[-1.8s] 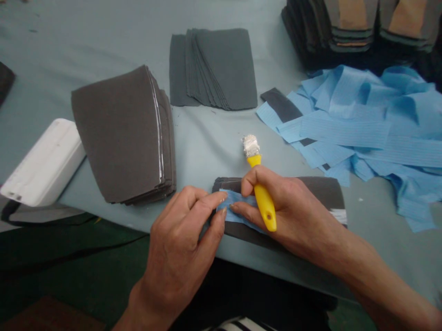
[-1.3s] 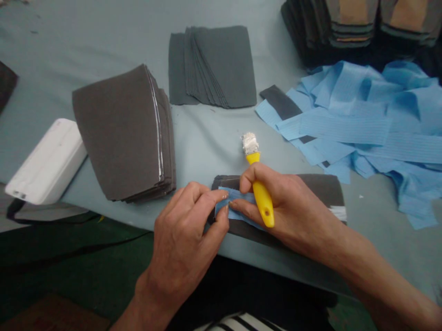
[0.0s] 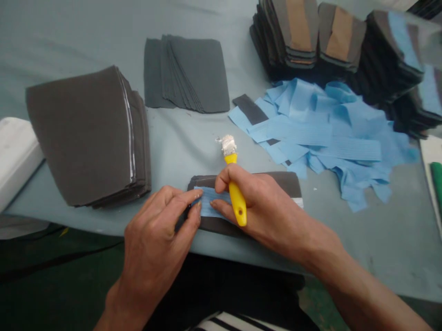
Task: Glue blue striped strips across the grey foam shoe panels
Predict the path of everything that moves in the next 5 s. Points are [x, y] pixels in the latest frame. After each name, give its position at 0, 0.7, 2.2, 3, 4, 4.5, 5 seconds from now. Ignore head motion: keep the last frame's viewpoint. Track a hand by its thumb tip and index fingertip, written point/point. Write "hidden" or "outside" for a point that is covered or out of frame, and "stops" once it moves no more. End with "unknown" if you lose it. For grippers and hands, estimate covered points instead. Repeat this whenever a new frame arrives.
yellow-handled glue brush: [234, 181] [333, 187] [367, 180] [346, 168] [285, 196] [317, 202] [354, 216]
blue striped strip: [224, 200] [252, 204] [255, 204] [256, 205] [251, 206] [247, 205] [253, 203]
grey foam shoe panel: [269, 186] [269, 186] [269, 186] [269, 186] [269, 186] [269, 186] [249, 207]
left hand: [197, 205]/[203, 195] [201, 206]/[202, 192] [201, 205]/[202, 190] [196, 204]/[201, 194] [224, 220]/[235, 205] [177, 231]/[178, 211] [200, 221]/[194, 190]
right hand: [217, 206]/[223, 197] [298, 197]/[309, 198] [317, 187]/[328, 194] [312, 179]/[307, 183] [268, 205]/[263, 213] [281, 212]/[281, 216] [313, 213]/[313, 216]

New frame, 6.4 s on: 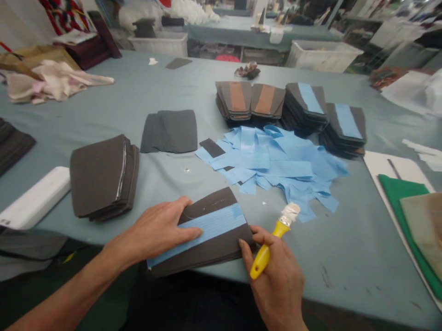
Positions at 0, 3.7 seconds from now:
yellow-handled glue brush: [274, 240] [378, 108]
blue striped strip: [204, 229] [347, 116]
grey foam shoe panel: [204, 234] [346, 118]
right hand: [245, 240]/[252, 240] [362, 104]/[370, 103]

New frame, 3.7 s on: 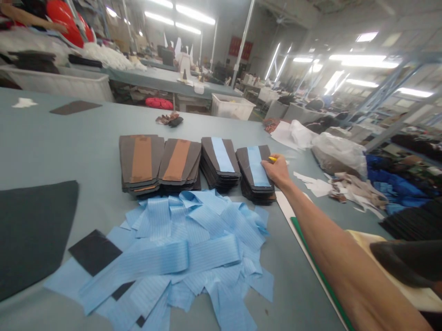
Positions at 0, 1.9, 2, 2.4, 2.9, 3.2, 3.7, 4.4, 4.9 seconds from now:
yellow-handled glue brush: [274, 159] [0, 245] outside outside outside outside outside outside outside
blue striped strip: [257, 167] [254, 178] stops
grey foam shoe panel: [257, 169] [253, 181] stops
dark grey fabric piece: [31, 234] [23, 249] [18, 261] outside outside outside outside outside outside
right hand: [263, 157]/[268, 155] outside outside unknown

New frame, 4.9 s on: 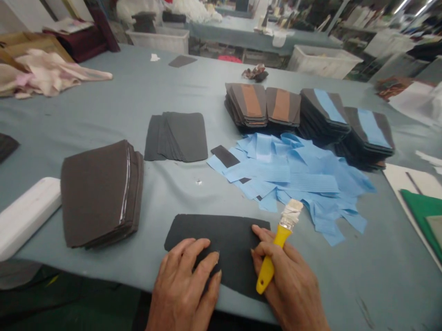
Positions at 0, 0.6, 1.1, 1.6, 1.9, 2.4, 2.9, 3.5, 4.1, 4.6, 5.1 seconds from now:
yellow-handled glue brush: [278, 246] [263, 229] [164, 180] [149, 143] [141, 130] [129, 121] [124, 126] [126, 157] [124, 200] [128, 189] [126, 163]
dark grey fabric piece: [221, 250] [217, 242] stops
left hand: [206, 267]/[216, 257] [194, 276]/[200, 263] [66, 215]/[82, 202] [87, 201]/[104, 192] [81, 201]/[101, 192] [86, 206]/[105, 192] [87, 203]/[103, 192] [90, 202]/[106, 194] [90, 202]/[106, 193] [87, 204]/[104, 194] [87, 207]/[106, 193]
right hand: [261, 250]/[253, 251] [225, 252]/[240, 241] [165, 165]/[170, 175] [136, 124]/[151, 142] [124, 113]/[141, 134] [109, 103]/[128, 125] [98, 109]/[123, 133] [108, 147]/[125, 171] [103, 191]/[123, 220] [100, 181]/[131, 206] [113, 146]/[132, 166]

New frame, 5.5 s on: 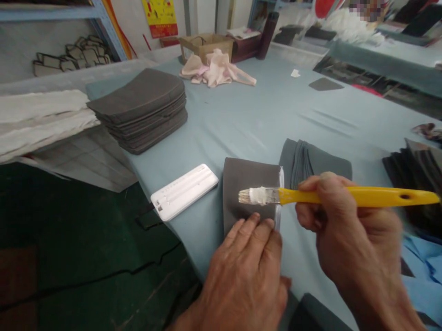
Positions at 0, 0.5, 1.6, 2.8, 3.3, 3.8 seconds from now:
yellow-handled glue brush: [337, 197] [278, 152] [273, 152] hidden [290, 198] [300, 229]
left hand: [288, 268]/[280, 231] [286, 264]/[276, 233] [286, 259]/[276, 231] [255, 196]/[265, 192] unknown
right hand: [312, 171]/[298, 191] [260, 131]/[257, 153] [256, 138]/[249, 156] unknown

